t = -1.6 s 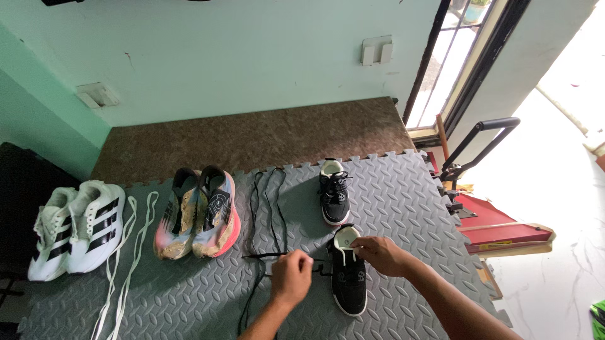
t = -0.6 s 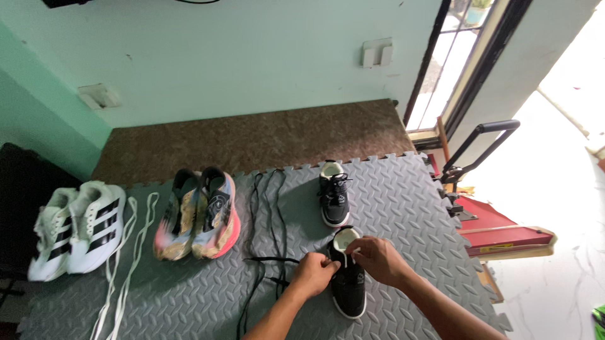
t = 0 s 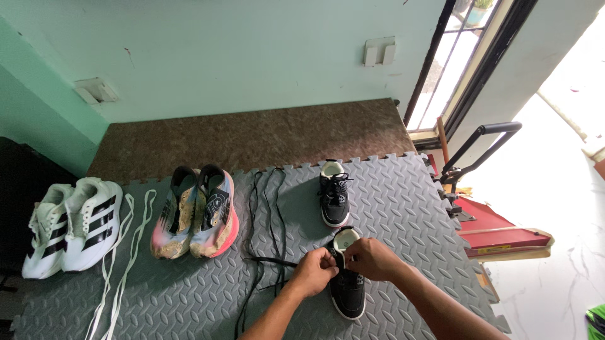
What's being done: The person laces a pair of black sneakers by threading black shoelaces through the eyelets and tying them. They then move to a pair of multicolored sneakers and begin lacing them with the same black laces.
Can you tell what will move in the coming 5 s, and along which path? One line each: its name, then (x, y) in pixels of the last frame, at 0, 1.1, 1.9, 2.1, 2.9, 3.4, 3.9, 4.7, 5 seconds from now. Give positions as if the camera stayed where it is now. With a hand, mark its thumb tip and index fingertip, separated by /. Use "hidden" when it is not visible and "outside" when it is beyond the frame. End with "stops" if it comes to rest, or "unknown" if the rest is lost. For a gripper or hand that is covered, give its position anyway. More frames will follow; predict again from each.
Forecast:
black shoelace: (337, 265) (335, 264) (320, 261) (324, 263) (333, 250) (323, 243) (309, 237) (320, 259) (294, 266)
left hand: (338, 269)/(333, 265) (331, 264)/(327, 264) (315, 252)/(311, 252) (315, 255)/(311, 255) (312, 237)/(309, 243) (313, 216)/(320, 221) (255, 192)/(263, 192) (323, 215)/(325, 218) (341, 242)/(342, 242)
right hand: (352, 267)/(349, 264) (344, 259)/(353, 261) (341, 283)/(339, 278) (342, 275)/(350, 272) (339, 229)/(340, 239) (328, 261)/(340, 261) (339, 263)/(346, 263) (348, 253)/(368, 242) (355, 257)/(362, 247)

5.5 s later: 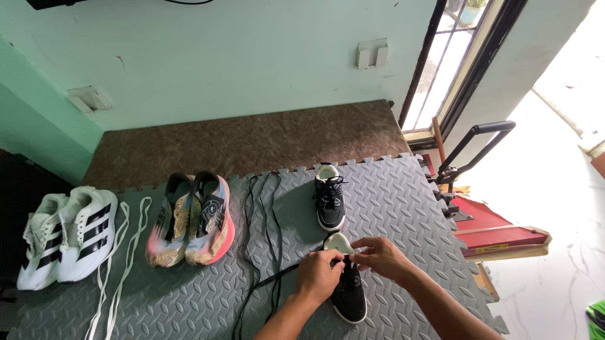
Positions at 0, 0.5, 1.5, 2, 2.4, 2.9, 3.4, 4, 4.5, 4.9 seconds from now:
black shoelace: (291, 268) (292, 267) (300, 265) (351, 261) (355, 264) (369, 253) (376, 262) (359, 262) (372, 250) (372, 253)
left hand: (343, 264)/(341, 258) (343, 259)/(341, 260) (344, 263)/(345, 261) (349, 261)/(342, 265) (345, 265)/(344, 254) (341, 270)/(336, 255) (343, 272)/(338, 253) (341, 276)/(337, 259) stops
right hand: (351, 256)/(351, 247) (352, 257)/(349, 250) (359, 264)/(351, 249) (355, 266)/(357, 263) (358, 266)/(362, 264) (398, 237)/(398, 239) (414, 246)/(419, 243) (365, 262)/(366, 259) (404, 232)/(408, 232) (400, 237)/(402, 233)

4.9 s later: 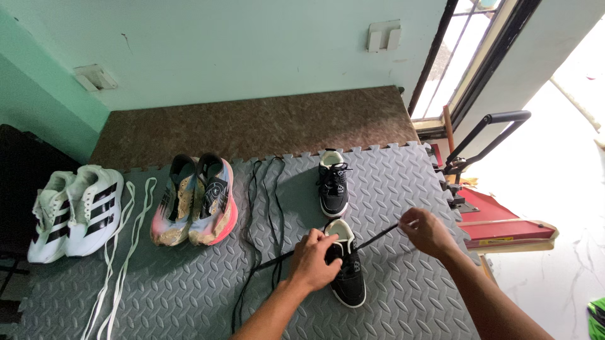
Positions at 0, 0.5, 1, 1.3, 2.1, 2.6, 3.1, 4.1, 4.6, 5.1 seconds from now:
black shoelace: (372, 240) (358, 248) (351, 253) (351, 252) (354, 252) (356, 254) (363, 252) (371, 261) (378, 271) (373, 284)
left hand: (339, 262)/(334, 238) (344, 262)/(341, 256) (338, 260)/(336, 258) (332, 254)/(332, 242) (324, 258)/(318, 257) (324, 259)/(319, 259) (324, 260)/(317, 263) (308, 243)/(304, 237) (330, 254)/(324, 244) (339, 256)/(324, 247)
right hand: (400, 224)/(402, 221) (354, 250)/(358, 246) (352, 259)/(359, 256) (350, 257)/(362, 261) (359, 254)/(359, 254) (362, 254)/(362, 255) (381, 253)/(386, 255) (431, 232)/(439, 240) (398, 217)/(394, 213) (357, 236)/(352, 236)

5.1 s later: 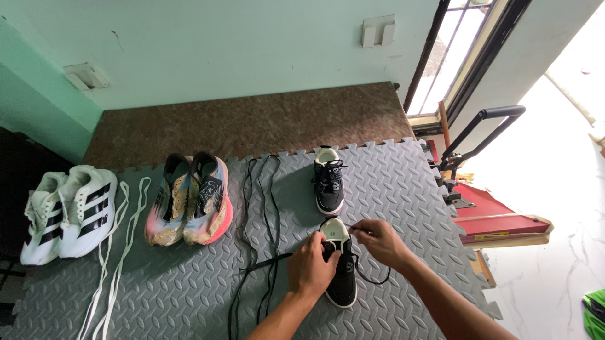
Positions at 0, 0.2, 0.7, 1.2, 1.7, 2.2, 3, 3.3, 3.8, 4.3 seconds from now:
black shoelace: (372, 280) (372, 283) (332, 246) stops
left hand: (338, 253)/(324, 244) (337, 251)/(325, 241) (331, 253)/(324, 241) (331, 254)/(324, 242) (332, 254)/(323, 242) (326, 253)/(324, 240) (328, 256)/(325, 244) (328, 254)/(326, 246) (329, 250)/(325, 250) (331, 249)/(326, 248)
right hand: (357, 233)/(352, 232) (346, 236)/(347, 237) (342, 252)/(336, 246) (339, 252)/(334, 247) (337, 254)/(332, 247) (339, 255)/(331, 244) (338, 253)/(335, 247) stops

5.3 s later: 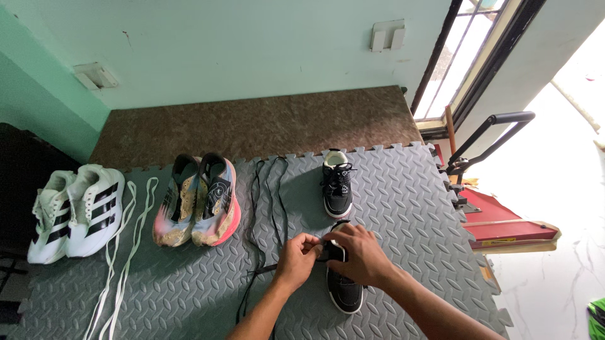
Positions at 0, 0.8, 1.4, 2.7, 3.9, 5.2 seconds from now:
black shoelace: (320, 246) (312, 243) (307, 245) (321, 249) (334, 249) (314, 240)
left hand: (320, 246)/(321, 245) (287, 231)/(285, 226) (270, 225)/(268, 222) (313, 238)/(308, 241) (335, 252)/(328, 252) (301, 228)/(298, 228)
right hand: (333, 263)/(325, 237) (339, 258)/(338, 247) (336, 259)/(336, 246) (339, 258)/(338, 249) (344, 251)/(348, 246) (346, 247)/(347, 244)

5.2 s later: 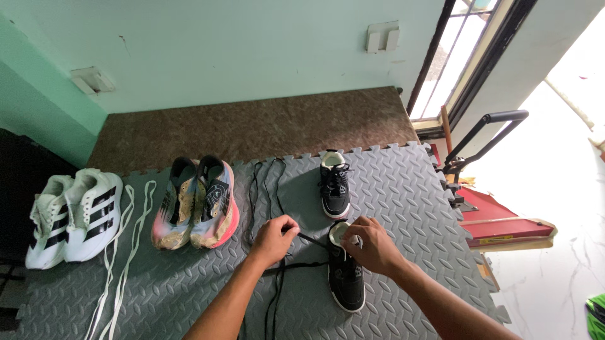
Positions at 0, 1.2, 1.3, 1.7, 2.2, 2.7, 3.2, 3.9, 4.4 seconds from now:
black shoelace: (312, 241) (315, 250) (312, 248) (310, 244) (308, 239) (302, 243) (318, 264) (304, 236) (305, 236)
left hand: (299, 229)/(296, 228) (300, 239)/(304, 241) (291, 233)/(295, 235) (277, 216)/(283, 214) (265, 205)/(269, 205) (272, 205)/(277, 207) (318, 221)/(324, 223) (341, 252)/(338, 250) (350, 254)/(346, 250)
right hand: (345, 247)/(345, 244) (330, 265)/(327, 256) (333, 266)/(329, 257) (336, 264)/(331, 254) (360, 254)/(352, 235) (352, 258)/(350, 239) (353, 253)/(358, 244) (351, 250)/(355, 248) (353, 250)/(357, 249)

